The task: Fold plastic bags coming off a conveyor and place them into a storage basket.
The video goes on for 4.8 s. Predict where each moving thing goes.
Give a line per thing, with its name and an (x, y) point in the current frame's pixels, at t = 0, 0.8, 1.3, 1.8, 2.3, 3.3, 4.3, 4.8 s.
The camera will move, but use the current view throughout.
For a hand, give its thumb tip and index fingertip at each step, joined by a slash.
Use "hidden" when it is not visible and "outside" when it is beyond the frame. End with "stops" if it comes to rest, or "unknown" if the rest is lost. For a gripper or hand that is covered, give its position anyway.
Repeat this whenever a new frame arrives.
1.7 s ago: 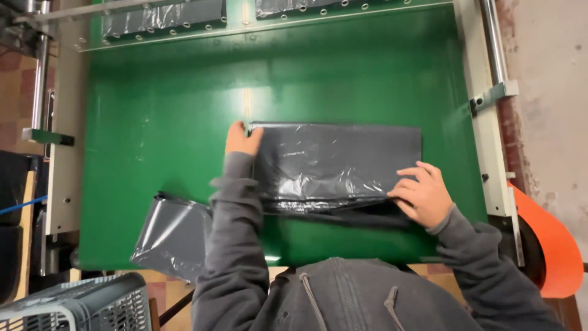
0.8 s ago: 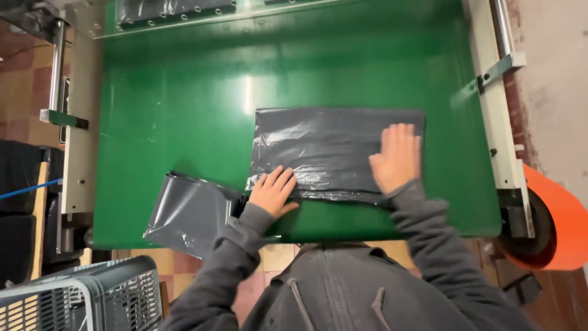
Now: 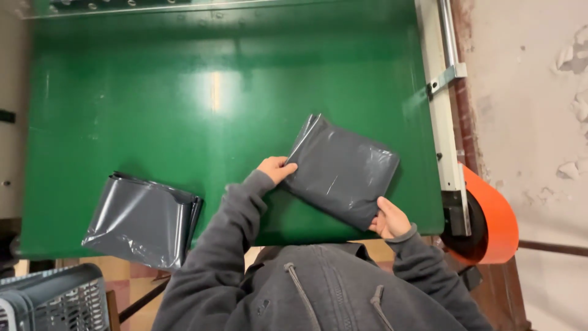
black plastic bag bundle: (342, 172) (186, 226) (195, 238) outside outside hidden hidden hidden
black plastic bag bundle: (144, 221) (193, 219) (227, 218) outside outside hidden hidden hidden
left hand: (299, 170)/(292, 173) (114, 244)/(108, 241) (161, 220)/(146, 211) outside outside outside (135, 279)/(154, 271) (116, 289)/(139, 277)
right hand: (379, 199)/(369, 197) (250, 226)/(254, 208) (222, 239)/(225, 207) outside outside (191, 314)/(189, 309) (310, 273)/(316, 264) (331, 280)/(322, 274)

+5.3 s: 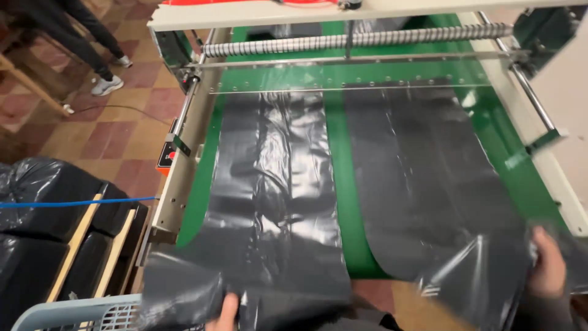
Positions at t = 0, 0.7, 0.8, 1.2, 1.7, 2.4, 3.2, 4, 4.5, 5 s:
black plastic bag bundle: (275, 166) (274, 97) (269, 103) (271, 130) (278, 156) (288, 204) (281, 208) (291, 216) (288, 209) (288, 209)
black plastic bag bundle: (436, 193) (435, 167) (435, 167) (435, 167) (435, 167) (435, 167) (435, 167) (413, 173) (389, 191) (389, 186)
right hand: (537, 234)/(524, 225) (321, 169)/(323, 173) (320, 178)/(326, 180) (347, 192)/(357, 195) (307, 123)/(312, 110) (325, 232)/(324, 211) (266, 269)/(261, 239) (476, 214)/(492, 207) (495, 206)/(492, 209) (458, 99)/(460, 94)

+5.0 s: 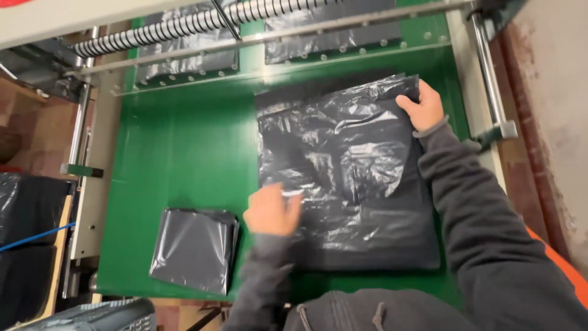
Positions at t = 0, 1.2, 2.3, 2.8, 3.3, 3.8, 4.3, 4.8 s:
black plastic bag bundle: (196, 249) (196, 249) (196, 249) (196, 249) (196, 249) (249, 277) outside outside
black plastic bag bundle: (347, 179) (352, 213) (383, 229) (393, 218) (354, 198) (307, 208) (224, 278) outside
left hand: (298, 200)/(284, 189) (257, 187)/(255, 180) (382, 312)/(363, 301) (357, 235)/(335, 232) (232, 311)/(213, 306) (193, 277)/(175, 274) outside outside
right hand: (395, 101)/(399, 93) (390, 268)/(382, 262) (368, 324)/(370, 301) (432, 278)/(427, 274) (362, 245)/(362, 233) (269, 273)/(281, 253) outside outside

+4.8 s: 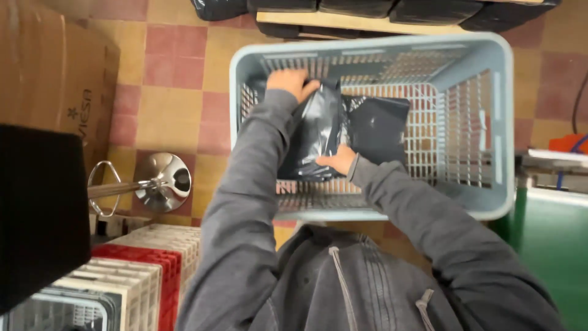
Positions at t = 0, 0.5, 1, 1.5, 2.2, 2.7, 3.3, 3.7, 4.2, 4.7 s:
black plastic bag bundle: (311, 131) (297, 131) (304, 140) hidden hidden hidden hidden hidden hidden hidden
left hand: (318, 81)/(304, 76) (308, 100)/(299, 94) (316, 99)/(312, 102) (569, 294)/(566, 289) outside/(574, 266) (492, 243)/(504, 226) outside outside outside outside
right hand: (318, 160)/(323, 155) (293, 198)/(301, 191) (311, 191)/(312, 186) (549, 327)/(537, 321) outside outside outside outside outside outside

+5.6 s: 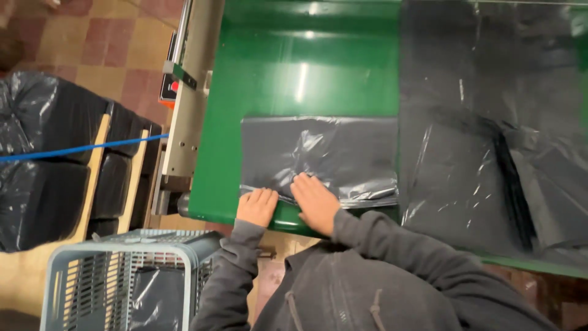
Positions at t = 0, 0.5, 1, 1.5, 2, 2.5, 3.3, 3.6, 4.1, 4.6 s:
black plastic bag bundle: (319, 161) (311, 166) (290, 168) stops
black plastic bag bundle: (496, 138) (496, 138) (550, 68) (567, 66) (489, 48) (497, 30) (515, 77) (551, 84) (541, 130) (562, 153)
left hand: (275, 199)/(277, 196) (262, 163)/(277, 175) (412, 113)/(413, 80) (464, 91)/(457, 81) (363, 136)/(358, 139) (385, 137)/(368, 125) (353, 91)/(356, 98) (435, 174)/(437, 158) (450, 107)/(452, 141) (511, 135)/(507, 125)
right hand: (303, 214)/(292, 183) (349, 187)/(346, 191) (491, 164)/(502, 135) (547, 109)/(551, 94) outside outside (531, 132)/(526, 131) (494, 166)/(493, 135) (519, 188)/(508, 186) (555, 177)/(555, 177)

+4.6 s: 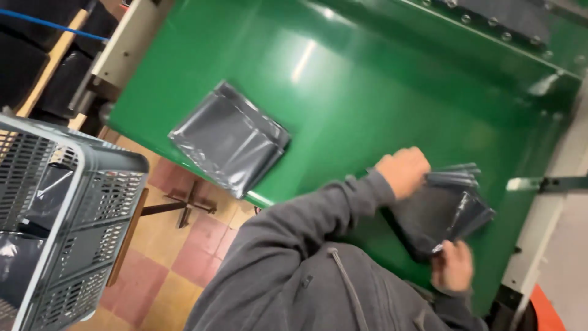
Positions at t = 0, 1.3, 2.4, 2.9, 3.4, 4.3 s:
black plastic bag bundle: (230, 140) (275, 161) (217, 181) (49, 287) hidden hidden
black plastic bag bundle: (439, 210) (251, 160) (168, 196) (16, 294) (53, 258) outside
left hand: (420, 181)/(420, 170) (228, 129)/(222, 119) (161, 182)/(145, 165) outside (61, 236)/(35, 238) (230, 188)/(235, 188)
right hand: (450, 244)/(450, 244) (299, 174)/(326, 155) (263, 157)/(260, 144) (63, 270)/(71, 267) (63, 241)/(62, 242) (347, 262)/(349, 254)

